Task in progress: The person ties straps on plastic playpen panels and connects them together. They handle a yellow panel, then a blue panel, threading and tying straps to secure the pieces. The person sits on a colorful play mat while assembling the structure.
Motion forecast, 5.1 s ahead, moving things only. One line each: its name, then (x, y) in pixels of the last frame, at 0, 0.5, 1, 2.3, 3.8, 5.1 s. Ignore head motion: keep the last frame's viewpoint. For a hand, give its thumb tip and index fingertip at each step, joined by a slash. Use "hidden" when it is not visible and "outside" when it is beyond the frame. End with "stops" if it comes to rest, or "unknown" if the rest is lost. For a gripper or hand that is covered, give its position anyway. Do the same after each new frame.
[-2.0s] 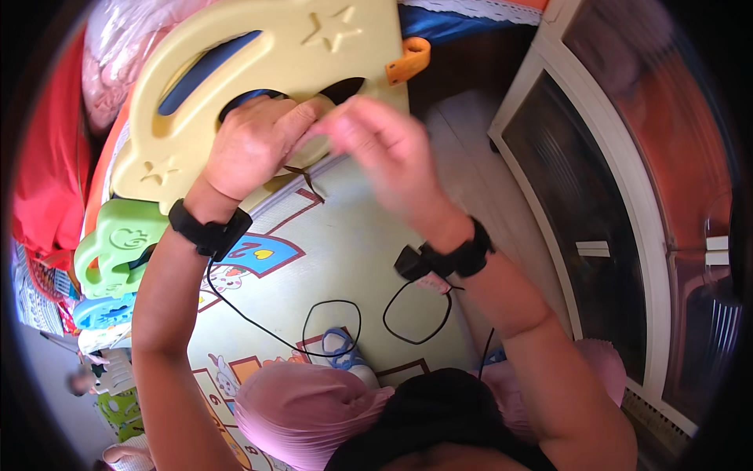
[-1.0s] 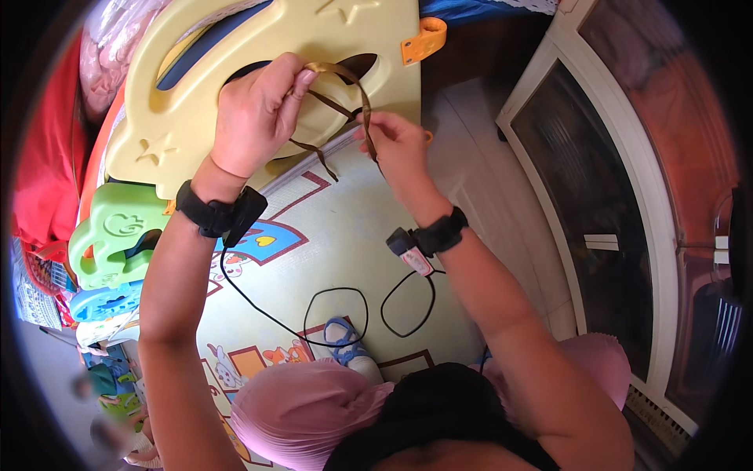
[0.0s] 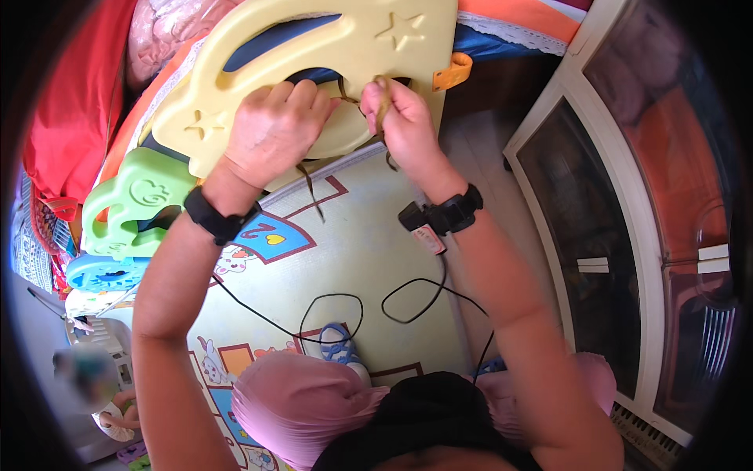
left hand: (326, 106)/(309, 112) (318, 102)/(307, 102) (323, 100)/(314, 108) (342, 106)/(341, 101) (335, 110)/(335, 107) (338, 109)/(333, 109)
right hand: (370, 85)/(373, 110) (362, 117)/(378, 114) (354, 111)/(369, 113) (360, 100)/(351, 108) (374, 84)/(380, 78) (405, 79)/(412, 88)

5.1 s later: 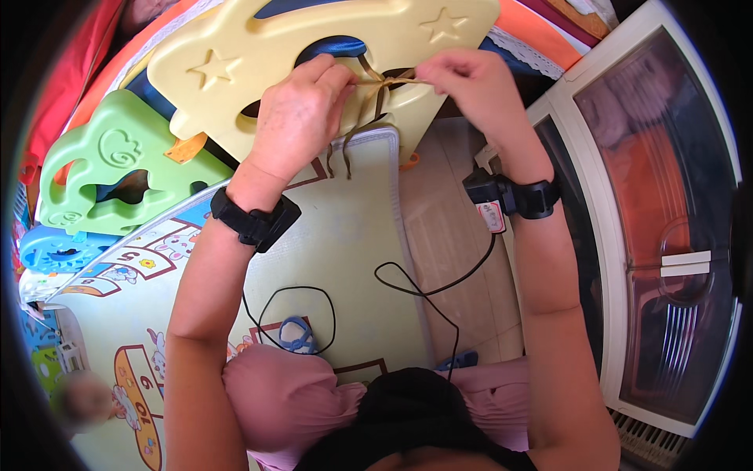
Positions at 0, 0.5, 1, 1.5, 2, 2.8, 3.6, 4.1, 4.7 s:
brown ribbon strap: (384, 82) (392, 94) (385, 78) (362, 83) (367, 87) (358, 64) (359, 70) (351, 66) (352, 70)
left hand: (349, 88)/(344, 87) (388, 93)/(360, 98) (345, 117)/(329, 112) outside outside (310, 6)/outside (293, 7)/outside outside (349, 139)/(301, 117)
right hand: (422, 73)/(425, 83) (410, 45)/(410, 65) (410, 65)/(417, 62) (402, 112)/(415, 115) (372, 111)/(387, 108) (370, 84)/(370, 95) (362, 89)/(363, 99) (365, 117)/(364, 120) (362, 131)/(365, 120)

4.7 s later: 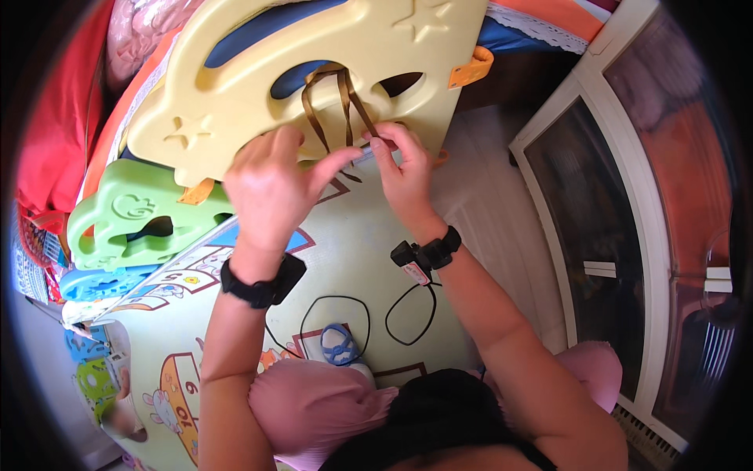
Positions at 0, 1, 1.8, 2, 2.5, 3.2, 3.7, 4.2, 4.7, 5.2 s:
brown ribbon strap: (344, 80) (349, 88) (343, 79) (348, 78) (344, 85) (346, 100) (374, 130) (357, 112) (355, 113) (359, 100)
left hand: (352, 157)/(296, 144) (328, 100)/(330, 82) (342, 158)/(332, 163) (344, 159)/(334, 164) (249, 102)/(205, 79) (320, 122)/(313, 97) (378, 109)/(336, 89) (370, 129)/(342, 90) (373, 125)/(335, 92) (234, 59)/(172, 16)
right hand: (372, 140)/(373, 128) (381, 141)/(387, 127) (377, 128)/(378, 137) (380, 132)/(382, 137) (437, 104)/(457, 90) (445, 86)/(442, 72) (445, 87)/(441, 73) (442, 85)/(440, 71) (440, 85)/(438, 71) (411, 98)/(444, 85)

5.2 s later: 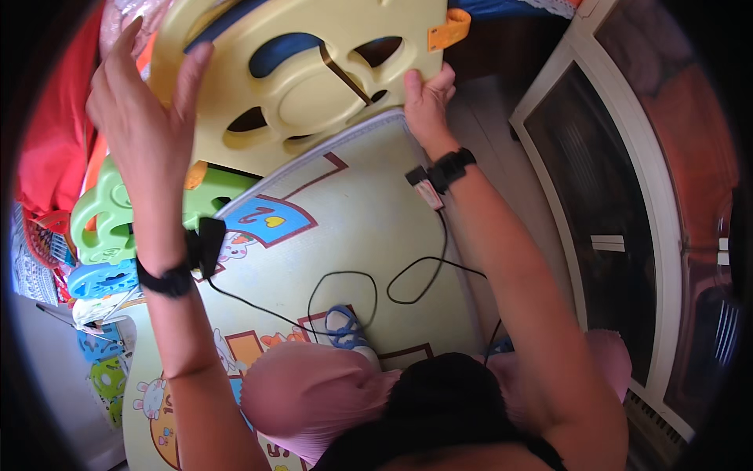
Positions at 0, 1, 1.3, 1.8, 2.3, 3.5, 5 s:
yellow playpen panel: (300, 85) (300, 83) (303, 83) (303, 83) (303, 83) (357, 69) (336, 83)
green playpen panel: (127, 212) (127, 212) (127, 212) (127, 212) (127, 212) (155, 215) (178, 209)
hopscotch play mat: (324, 265) (324, 265) (330, 271) (318, 296) (329, 288) (248, 358) (235, 360)
left hand: (217, 44)/(158, 13) (208, 19)/(160, 13) (312, 176)/(306, 145) (356, 237)/(351, 223) (342, 206)/(341, 190) (298, 198)/(293, 199) (287, 206)/(290, 206)
right hand: (403, 73)/(436, 59) (403, 75)/(432, 59) (421, 121)/(437, 112) (424, 167)/(425, 171) (419, 154)/(427, 150) (437, 117)/(447, 99) (431, 269)/(416, 262)

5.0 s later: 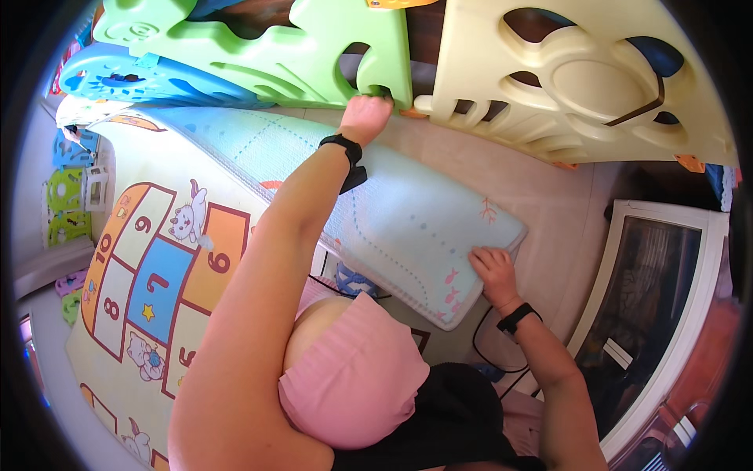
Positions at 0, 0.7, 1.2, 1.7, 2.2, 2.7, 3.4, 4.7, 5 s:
green playpen panel: (265, 29) (265, 25) (262, 32) (266, 12) (266, 12) (275, 22) (260, 4) stops
hopscotch play mat: (229, 259) (219, 256) (221, 254) (230, 265) (225, 283) (229, 259) (228, 266) stops
left hand: (378, 109)/(379, 111) (375, 107)/(376, 104) (376, 109)/(376, 106) (321, 158)/(319, 150) (280, 79)/(281, 75) (323, 89)/(324, 83) (295, 97)/(302, 64) (370, 315)/(421, 321) (361, 356)/(409, 362)
right hand: (479, 269)/(472, 254) (483, 269)/(478, 254) (484, 269)/(479, 254) (488, 269)/(484, 255) (495, 275)/(488, 265) (488, 281)/(482, 265) (562, 224)/(576, 220) (498, 305)/(535, 320) (503, 300)/(539, 317)

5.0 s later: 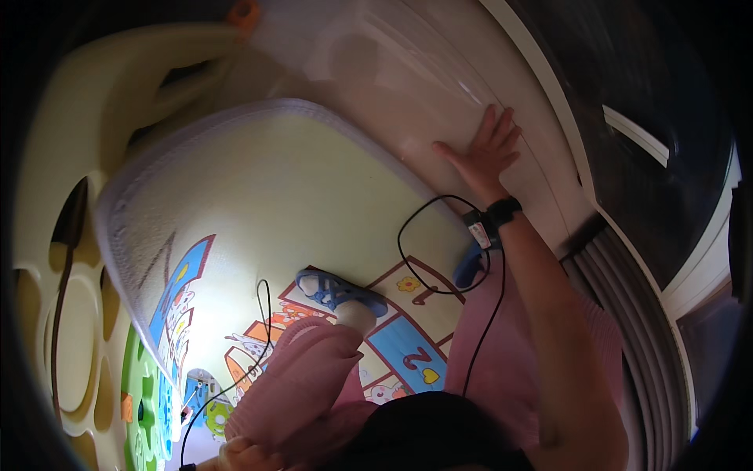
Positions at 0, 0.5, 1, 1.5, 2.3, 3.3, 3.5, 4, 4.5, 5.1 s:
green playpen panel: (141, 406) (141, 406) (141, 406) (141, 406) (148, 380) (146, 373) (146, 373) (146, 373) (146, 373) hidden
blue playpen panel: (165, 412) (165, 412) (165, 412) (165, 412) (165, 393) (162, 400) (163, 395) (168, 372) (174, 388) (176, 424)
left hand: (283, 464)/(296, 457) outside/(331, 468) (375, 469)/(380, 461) (396, 446)/(400, 438) (152, 424)/(149, 421) (155, 414)/(154, 411) (152, 416)/(151, 414) (195, 433)/(192, 428) (173, 453)/(170, 448) (167, 445)/(173, 431)
right hand: (431, 148)/(492, 108) (432, 141)/(491, 103) (424, 115)/(459, 73) (146, 460)/(129, 465) (139, 414)/(122, 413) (178, 430)/(159, 423) (171, 418)/(165, 415) (172, 410)/(161, 402) (173, 420)/(164, 414) (139, 455)/(131, 430)

